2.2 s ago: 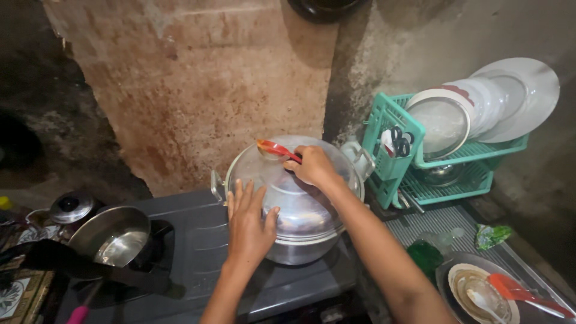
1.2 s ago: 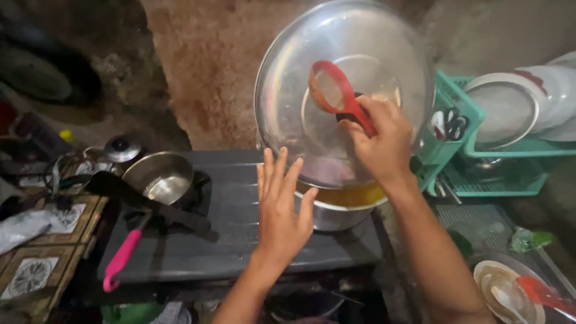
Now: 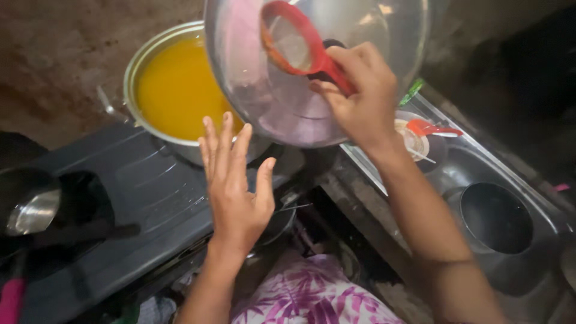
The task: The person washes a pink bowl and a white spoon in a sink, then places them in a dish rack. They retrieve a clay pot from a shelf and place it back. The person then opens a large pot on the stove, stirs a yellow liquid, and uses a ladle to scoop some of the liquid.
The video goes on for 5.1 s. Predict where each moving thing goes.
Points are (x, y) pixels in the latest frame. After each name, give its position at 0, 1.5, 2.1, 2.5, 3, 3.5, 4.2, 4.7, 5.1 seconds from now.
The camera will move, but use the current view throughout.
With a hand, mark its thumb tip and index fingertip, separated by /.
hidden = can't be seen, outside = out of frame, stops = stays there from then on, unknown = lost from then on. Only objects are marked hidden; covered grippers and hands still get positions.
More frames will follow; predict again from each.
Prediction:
large aluminium pot lid with black knob: (317, 47) (39, 207) (80, 203) (85, 203) (86, 205) (88, 203) (97, 197) stops
small red plastic strainer ladle: (301, 48) (18, 159) (68, 160) (71, 162) (71, 163) (76, 161) (81, 163) (105, 153) (218, 59)
left hand: (269, 162)/(248, 126) (45, 275)/outside (77, 260)/(35, 245) (83, 256)/(42, 240) (89, 255)/(48, 238) (89, 260)/(50, 241) (102, 261)/(68, 242) (117, 235)/(90, 215) (166, 188)/(143, 166)
right hand: (312, 85)/(327, 51) (52, 180)/(51, 157) (90, 178)/(91, 163) (91, 180)/(94, 164) (93, 182)/(95, 169) (97, 181)/(98, 166) (102, 182)/(102, 170) (148, 167)/(134, 150) (250, 79)/(238, 62)

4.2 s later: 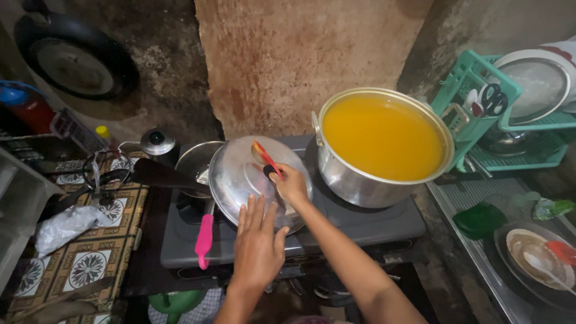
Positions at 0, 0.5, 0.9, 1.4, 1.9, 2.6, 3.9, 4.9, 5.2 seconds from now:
small red plastic strainer ladle: (265, 156) (306, 155) (408, 120) (409, 128) (378, 139) (394, 132) (369, 141) (391, 120) (369, 130)
left hand: (284, 229)/(272, 204) (307, 215)/(298, 193) (350, 197)/(342, 174) (371, 181)/(362, 160) (366, 177)/(358, 157) (362, 171)/(357, 148) (355, 170)/(347, 151) (350, 170)/(342, 150) (348, 171)/(340, 151)
right hand: (271, 175)/(273, 166) (328, 177)/(324, 161) (427, 142)/(424, 126) (428, 142)/(422, 129) (403, 146)/(396, 138) (422, 146)/(415, 136) (398, 147)/(389, 142) (409, 131)/(403, 122) (393, 137)/(386, 131)

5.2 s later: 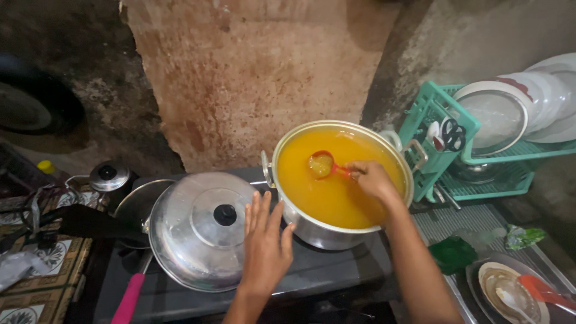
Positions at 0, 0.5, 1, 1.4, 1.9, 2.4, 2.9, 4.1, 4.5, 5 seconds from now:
large aluminium pot lid with black knob: (209, 229) (209, 229) (209, 229) (209, 229) (209, 229) (209, 229) (209, 229) (209, 229) (205, 232) (204, 258)
small red plastic strainer ladle: (328, 167) (334, 179) (398, 175) (382, 201) (339, 206) (334, 190) (329, 190) (293, 193) (278, 188) (279, 185)
left hand: (290, 225)/(281, 202) (297, 226)/(289, 204) (308, 227)/(301, 202) (310, 228)/(304, 203) (304, 229)/(297, 205) (328, 245)/(323, 229) (324, 238)/(322, 227) (278, 234)/(280, 227) (264, 237)/(266, 226) (263, 245)/(265, 226)
right hand: (353, 174)/(346, 168) (368, 187)/(358, 180) (427, 199)/(414, 178) (423, 216)/(405, 200) (374, 213)/(363, 208) (344, 222)/(343, 208) (327, 229)/(328, 220) (232, 231)/(239, 209) (214, 217)/(216, 207) (204, 259)/(202, 237)

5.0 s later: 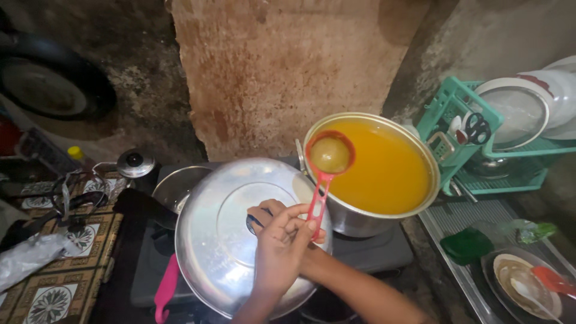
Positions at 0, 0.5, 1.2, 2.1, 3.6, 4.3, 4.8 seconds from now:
large aluminium pot lid with black knob: (252, 236) (259, 245) (341, 190) (371, 160) (375, 163) stops
small red plastic strainer ladle: (327, 167) (339, 171) (324, 163) (323, 155) (219, 184) (343, 212) (470, 277)
left hand: (313, 223)/(312, 206) (319, 236)/(319, 215) (311, 223)/(311, 206) (319, 196)/(318, 187) (240, 250)/(225, 246) (318, 253)/(312, 240) (408, 309)/(406, 295)
right hand: (254, 236)/(250, 216) (272, 261)/(268, 242) (347, 174)/(344, 162) (375, 140)/(371, 134) (236, 206)/(228, 211) (361, 254)/(346, 246) outside/(454, 315)

